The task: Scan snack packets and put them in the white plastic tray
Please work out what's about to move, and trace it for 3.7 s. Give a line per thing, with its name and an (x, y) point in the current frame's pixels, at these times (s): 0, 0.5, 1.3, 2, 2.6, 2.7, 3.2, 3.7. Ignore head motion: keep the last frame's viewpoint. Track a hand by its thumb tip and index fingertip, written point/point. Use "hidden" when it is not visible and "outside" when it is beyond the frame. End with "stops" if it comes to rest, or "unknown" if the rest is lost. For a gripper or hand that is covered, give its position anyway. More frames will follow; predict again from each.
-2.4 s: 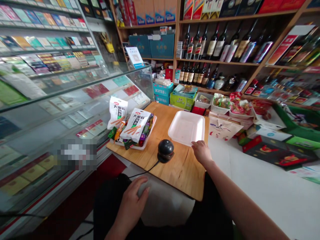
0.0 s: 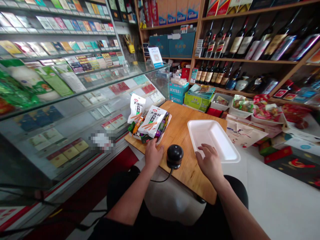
white gluten snack packet: (153, 121) (154, 120) (151, 112) (181, 121) (208, 128) (207, 129) (200, 126) (193, 124)
left hand: (162, 146)/(158, 139) (155, 133)/(145, 125) (143, 127)/(147, 124) (165, 134)/(169, 138) (180, 162)/(171, 148) (180, 163)/(170, 149) (182, 165)/(173, 151) (180, 140)/(179, 142)
right hand: (198, 152)/(198, 148) (177, 146)/(175, 146) (172, 140)/(171, 138) (182, 136)/(181, 132) (204, 140)/(204, 139) (202, 140)/(203, 140) (198, 139)/(198, 139) (194, 137)/(193, 135)

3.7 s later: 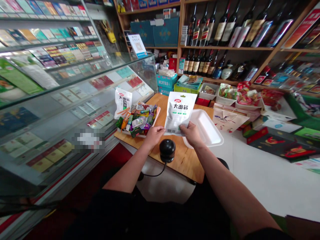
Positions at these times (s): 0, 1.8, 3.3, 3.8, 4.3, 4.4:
white gluten snack packet: (179, 114) (178, 113) (211, 111) stops
left hand: (167, 130)/(167, 132) (169, 127)/(169, 125) unknown
right hand: (180, 126)/(179, 124) (181, 127)/(180, 127) (211, 119)/(210, 120) (213, 116)/(211, 118) stops

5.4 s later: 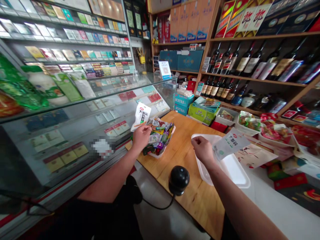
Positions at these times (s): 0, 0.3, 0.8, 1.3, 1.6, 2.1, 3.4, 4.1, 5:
white gluten snack packet: (142, 116) (141, 116) (143, 115) (136, 112) (146, 133) (164, 143) (162, 143) (195, 141) (193, 143)
left hand: (151, 129)/(152, 129) (133, 123)/(130, 121) (134, 122)/(136, 122) (126, 122)/(127, 120) (135, 148)/(135, 144) (148, 162)/(144, 155) (161, 162)/(161, 154) (183, 156)/(183, 154) (181, 157)/(181, 156)
right hand: (194, 141)/(193, 143) (167, 137)/(167, 140) (159, 142)/(159, 145) (157, 142)/(157, 143) (160, 150)/(160, 145) (170, 165)/(175, 171) unknown

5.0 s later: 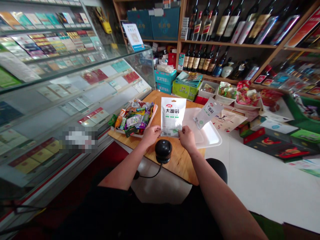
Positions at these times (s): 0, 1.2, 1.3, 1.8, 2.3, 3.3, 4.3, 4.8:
white gluten snack packet: (173, 117) (202, 112) (206, 114) (218, 123) stops
left hand: (162, 131)/(162, 131) (184, 116)/(184, 118) (189, 116)/(189, 119) (205, 120)/(205, 122) (209, 124)/(209, 123) (189, 120)/(190, 119) (139, 127)/(141, 128) (141, 138)/(139, 134)

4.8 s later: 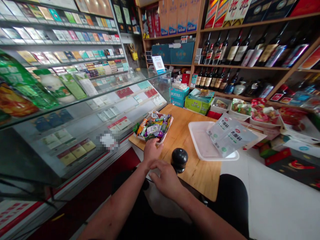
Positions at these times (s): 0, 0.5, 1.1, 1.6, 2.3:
red and white snack packet: hidden hidden (162, 131) (160, 129) (178, 138)
left hand: (161, 144)/(159, 140) (159, 137)/(161, 138) (160, 135)/(160, 138) (152, 127)/(152, 131) (168, 133)/(168, 135)
right hand: (151, 175)/(149, 172) (162, 173)/(160, 171) (169, 167)/(167, 166) (181, 149)/(181, 147) (186, 147)/(185, 148)

